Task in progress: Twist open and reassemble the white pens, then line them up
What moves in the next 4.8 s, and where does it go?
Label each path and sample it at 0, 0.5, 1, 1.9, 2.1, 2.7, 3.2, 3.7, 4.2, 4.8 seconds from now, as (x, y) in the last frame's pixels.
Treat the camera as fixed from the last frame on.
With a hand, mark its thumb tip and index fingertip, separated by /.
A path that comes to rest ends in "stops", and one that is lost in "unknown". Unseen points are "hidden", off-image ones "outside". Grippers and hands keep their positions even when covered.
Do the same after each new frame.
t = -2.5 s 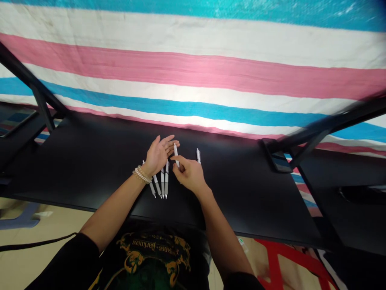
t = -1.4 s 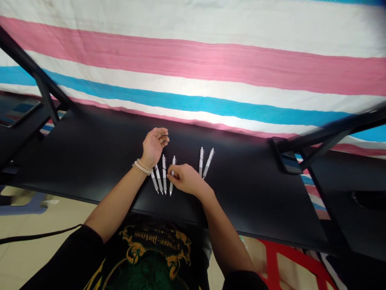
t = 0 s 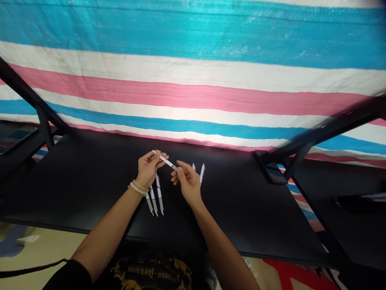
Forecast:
white pen with grey grip: (168, 163) (170, 165) (164, 159) (170, 163) (169, 164) (167, 167) (168, 169) (164, 165) (171, 175) (168, 174)
left hand: (160, 152)/(161, 153) (163, 154)/(163, 154) (154, 150)/(155, 151) (160, 152)/(160, 153) (160, 152)/(160, 154) (159, 153)/(159, 155) (158, 153)/(158, 154) (150, 147)/(153, 149) (153, 147)/(157, 149) (159, 152)/(158, 152)
right hand: (177, 170)/(176, 162) (175, 172)/(174, 162) (185, 169)/(179, 164) (178, 171)/(182, 160) (177, 172)/(179, 161) (175, 172)/(172, 167) (172, 173)/(173, 166) (184, 178)/(183, 157) (181, 169)/(175, 164) (174, 173)/(174, 165)

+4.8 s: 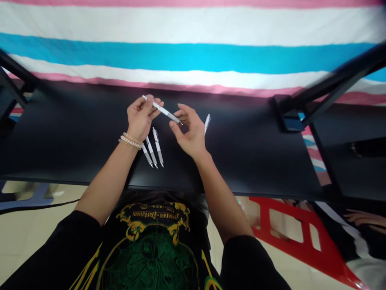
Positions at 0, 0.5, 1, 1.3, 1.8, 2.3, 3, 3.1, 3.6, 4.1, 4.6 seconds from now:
white pen with grey grip: (164, 111) (161, 108) (144, 116) (143, 117) (158, 115) (200, 111) stops
white pen with grey grip: (157, 147) (157, 147) (157, 147) (157, 147) (157, 147) (157, 147) (172, 120) (169, 119) (168, 113) (169, 114) (155, 105)
left hand: (154, 95)/(153, 98) (154, 95)/(155, 98) (138, 97)/(145, 103) (136, 97)/(142, 102) (149, 92)/(162, 107) (135, 92)/(145, 93) (162, 100)/(166, 98) (161, 99)/(163, 100) (156, 97)/(157, 100) (157, 98)/(157, 100) (145, 96)/(146, 97)
right hand: (175, 120)/(174, 111) (174, 123)/(172, 120) (170, 125)/(169, 122) (173, 123)/(172, 121) (164, 136)/(159, 132) (163, 147)/(159, 145) (176, 118)/(174, 119) (176, 116)/(171, 119) (174, 121)/(172, 115) (175, 121)/(175, 111) (188, 116)/(182, 110)

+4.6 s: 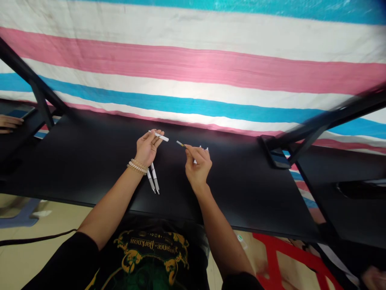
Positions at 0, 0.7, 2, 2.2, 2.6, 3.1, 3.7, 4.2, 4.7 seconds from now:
white pen with grey grip: (162, 138) (174, 146) (171, 147) (170, 147) (155, 152) (155, 153) (194, 155) stops
white pen with grey grip: (155, 178) (155, 178) (155, 178) (155, 178) (155, 178) (155, 178) (155, 178) (169, 163) (170, 147)
left hand: (155, 131)/(156, 131) (166, 135)/(167, 135) (166, 135)/(166, 135) (164, 133)/(164, 134) (151, 132)/(155, 135) (149, 132)/(156, 133) (145, 126)/(156, 126) (155, 131)/(158, 130) (164, 134)/(165, 135)
right hand: (189, 150)/(184, 144) (181, 154)/(180, 141) (180, 153)/(179, 147) (173, 156)/(173, 149) (173, 157)/(173, 151) (174, 157)/(175, 148) (178, 163)/(173, 159) (168, 165)/(167, 161) (177, 152)/(171, 157)

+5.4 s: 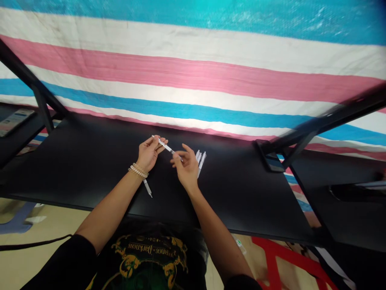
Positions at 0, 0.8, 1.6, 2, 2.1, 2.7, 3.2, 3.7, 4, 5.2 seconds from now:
white pen with grey grip: (167, 147) (167, 147) (168, 147) (168, 147) (168, 147) (165, 151) (156, 157) (156, 159) (172, 155) (191, 151)
white pen with grey grip: (147, 187) (147, 187) (147, 187) (147, 187) (147, 187) (147, 187) (147, 187) (147, 187) (147, 187) (169, 151)
left hand: (159, 136)/(160, 138) (157, 136)/(158, 138) (159, 137)/(160, 139) (160, 137)/(161, 139) (160, 137)/(161, 139) (159, 136)/(160, 137) (151, 137)/(153, 139) (153, 139)/(157, 139) (159, 136)/(167, 138) (161, 137)/(165, 138)
right hand: (176, 155)/(175, 149) (181, 156)/(175, 150) (178, 155)/(181, 147) (178, 155)/(182, 148) (178, 155)/(180, 149) (171, 159)/(170, 153) (166, 161)/(169, 153) (165, 163)/(169, 151) (170, 167)/(167, 163) (172, 160)/(171, 157)

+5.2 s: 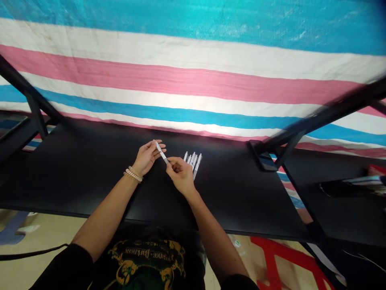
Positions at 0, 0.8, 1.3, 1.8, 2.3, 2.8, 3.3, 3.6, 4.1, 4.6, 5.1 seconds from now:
white pen with grey grip: (163, 155) (165, 153) (165, 154) (163, 150) (165, 152) (166, 153) (165, 154) (160, 155) (156, 156) (152, 163) (153, 161)
left hand: (157, 141)/(161, 142) (155, 140)/(157, 142) (157, 141)/(159, 143) (156, 142)/(158, 143) (157, 142)/(160, 143) (157, 142)/(159, 143) (157, 142)/(159, 143) (156, 141)/(159, 142) (151, 138)/(155, 144) (147, 142)/(152, 144) (144, 137)/(154, 143)
right hand: (168, 163)/(167, 160) (169, 161)/(169, 154) (169, 161)/(172, 150) (176, 159)/(172, 155) (175, 160)/(172, 153) (175, 160)/(177, 151) (172, 162)/(175, 152) (166, 165)/(166, 155) (160, 168)/(160, 161) (165, 164)/(166, 158) (159, 172)/(157, 164)

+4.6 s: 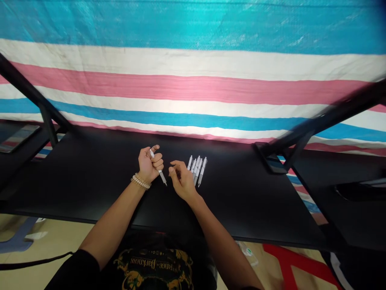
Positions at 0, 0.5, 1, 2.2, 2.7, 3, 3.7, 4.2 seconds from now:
white pen with grey grip: (202, 172) (202, 172) (202, 172) (170, 177) (176, 165) (169, 154) (177, 151) (174, 152)
white pen with grey grip: (158, 168) (159, 166) (183, 172) (152, 186) stops
left hand: (152, 147)/(157, 149) (149, 143)/(159, 148) (167, 150)/(171, 147) (162, 150)/(164, 148) (164, 150)/(165, 147) (158, 145)/(161, 144) stops
right hand: (171, 168)/(171, 163) (164, 176)/(162, 168) (181, 168)/(178, 164) (171, 185)/(169, 176) (179, 175)/(176, 174) (174, 162)/(172, 157) (179, 159)/(176, 155) (178, 159)/(175, 155)

